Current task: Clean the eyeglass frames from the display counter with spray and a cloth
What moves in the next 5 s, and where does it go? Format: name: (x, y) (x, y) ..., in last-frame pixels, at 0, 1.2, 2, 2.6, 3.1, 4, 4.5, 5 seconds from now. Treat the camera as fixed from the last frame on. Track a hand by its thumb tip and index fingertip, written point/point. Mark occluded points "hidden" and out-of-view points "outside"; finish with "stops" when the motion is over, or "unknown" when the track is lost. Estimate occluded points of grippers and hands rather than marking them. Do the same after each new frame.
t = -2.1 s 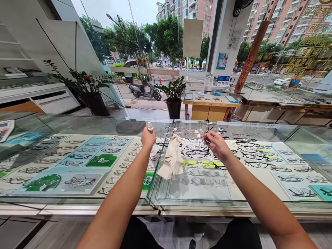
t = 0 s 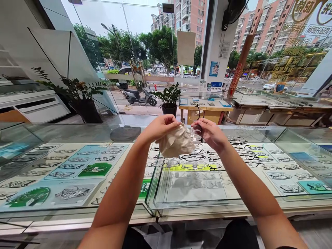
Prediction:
beige cleaning cloth: (176, 141) (173, 144) (192, 136) (195, 138) (194, 141) (194, 140) stops
black half-rim eyeglasses: (199, 124) (192, 122) (201, 109) stops
left hand: (183, 124)/(175, 128) (185, 126)/(172, 130) (196, 118)/(189, 115) (203, 123)/(201, 123) (200, 116)/(199, 121) (205, 126)/(204, 123) (202, 120)/(201, 116) (197, 115)/(196, 124)
right hand: (198, 122)/(197, 125) (190, 120)/(191, 124) (199, 110)/(199, 113) (202, 109)/(202, 112) (200, 110)/(200, 113) (203, 108)/(202, 113) (199, 110)/(200, 113) (200, 111)/(199, 114)

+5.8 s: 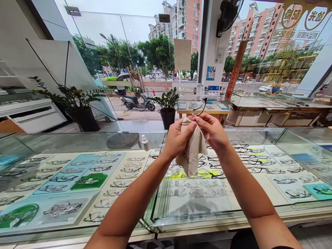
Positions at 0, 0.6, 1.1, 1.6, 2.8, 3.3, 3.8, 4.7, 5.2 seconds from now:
beige cleaning cloth: (192, 147) (186, 141) (179, 140) (183, 142) (187, 141) (185, 144) (188, 139) (184, 136) (186, 140)
black half-rim eyeglasses: (199, 114) (197, 117) (193, 127) (193, 132) (194, 127) (193, 129) (194, 125) (195, 127) (196, 134)
left hand: (197, 123)/(198, 119) (185, 114)/(185, 125) (186, 116)/(181, 124) (192, 121)/(185, 128) (185, 114)/(183, 124) (191, 119)/(184, 125) (185, 119)/(184, 124) (186, 121)/(184, 126) (188, 116)/(185, 121)
right hand: (196, 118)/(196, 120) (197, 120)/(198, 123) (192, 128)/(195, 131) (191, 133)/(196, 135) (192, 128)/(196, 131) (190, 131)/(193, 135) (194, 126)/(199, 131) (193, 127)/(197, 131) (188, 130)/(187, 133)

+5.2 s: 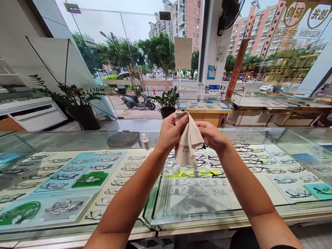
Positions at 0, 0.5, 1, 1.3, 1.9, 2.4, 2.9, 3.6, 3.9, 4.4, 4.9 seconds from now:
beige cleaning cloth: (187, 140) (177, 128) (172, 131) (170, 130) (177, 127) (168, 124) (151, 120) (154, 122) (156, 121) (159, 122) (160, 122)
black half-rim eyeglasses: (197, 133) (201, 123) (200, 122) (203, 122) (203, 126) (198, 116) (182, 109) (185, 108) (187, 108) (188, 108) (189, 108)
left hand: (190, 115)/(187, 120) (177, 109)/(175, 115) (175, 112)/(173, 113) (174, 117)/(178, 112) (197, 132)/(189, 111) (192, 123)/(178, 105) (174, 114)/(157, 103) (179, 116)/(158, 102) (183, 117)/(160, 101) (184, 115)/(163, 101) (185, 115)/(164, 101)
right hand: (190, 129)/(188, 132) (199, 121)/(197, 121) (200, 120)/(200, 124) (203, 120)/(202, 126) (203, 123)/(204, 130) (218, 118)/(219, 119) (218, 120)/(221, 121) (218, 115)/(221, 118) (216, 117)/(220, 119) (221, 120)/(224, 123) (222, 119)/(225, 121)

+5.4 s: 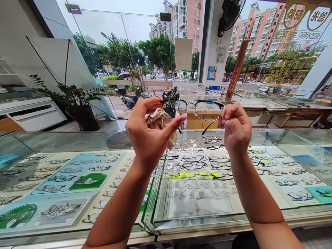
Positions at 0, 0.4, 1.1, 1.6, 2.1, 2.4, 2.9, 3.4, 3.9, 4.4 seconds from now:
black half-rim eyeglasses: (191, 109) (191, 109) (192, 112) (194, 113) (195, 113) (198, 112) (197, 113) (194, 111) (193, 117) (192, 116)
left hand: (186, 117)/(165, 102) (185, 117)/(164, 102) (187, 120)/(164, 103) (189, 122)/(167, 106) (189, 121)/(168, 106) (191, 122)/(170, 104) (187, 120)/(170, 103) (183, 118)/(168, 97) (183, 125)/(164, 96) (186, 123)/(164, 99)
right hand: (224, 122)/(227, 122) (224, 118)/(225, 120) (221, 119)/(223, 119) (218, 120)/(222, 122) (217, 117)/(222, 121) (218, 115)/(224, 118) (219, 117)/(224, 117) (220, 116)/(223, 117) (219, 125)/(224, 127) (218, 118)/(220, 120)

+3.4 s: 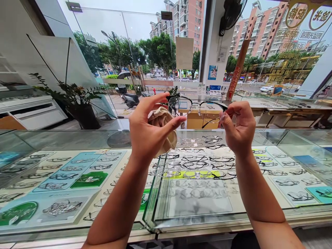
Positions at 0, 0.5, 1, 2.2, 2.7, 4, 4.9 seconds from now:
beige cleaning cloth: (162, 125) (160, 124) (161, 122) (165, 122) (167, 124) (181, 142) (183, 158)
black half-rim eyeglasses: (196, 110) (195, 116) (194, 115) (197, 115) (200, 116) (199, 110) (206, 115)
left hand: (186, 117)/(170, 96) (185, 124)/(167, 95) (188, 122)/(167, 98) (193, 126)/(171, 101) (191, 124)/(171, 102) (185, 109)/(179, 109) (197, 114)/(206, 132)
right hand: (222, 115)/(225, 117) (220, 125)/(226, 126) (220, 117)/(222, 119) (226, 111)/(221, 114) (232, 110)/(227, 116) (219, 112)/(214, 116) (205, 126)/(208, 125)

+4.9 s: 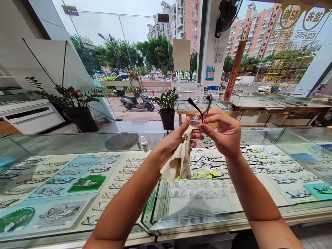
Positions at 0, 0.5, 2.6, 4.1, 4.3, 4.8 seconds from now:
beige cleaning cloth: (179, 159) (175, 152) (207, 173) (172, 171) stops
black half-rim eyeglasses: (201, 116) (223, 102) (219, 132) (212, 147) stops
left hand: (192, 114)/(202, 132) (193, 120)/(189, 140) (222, 145)/(218, 155) (183, 163)/(179, 165) stops
right hand: (199, 127)/(202, 125) (219, 112)/(219, 113) (220, 135)/(222, 134) (219, 150)/(217, 151) (220, 151)/(217, 152) (217, 149)/(214, 149)

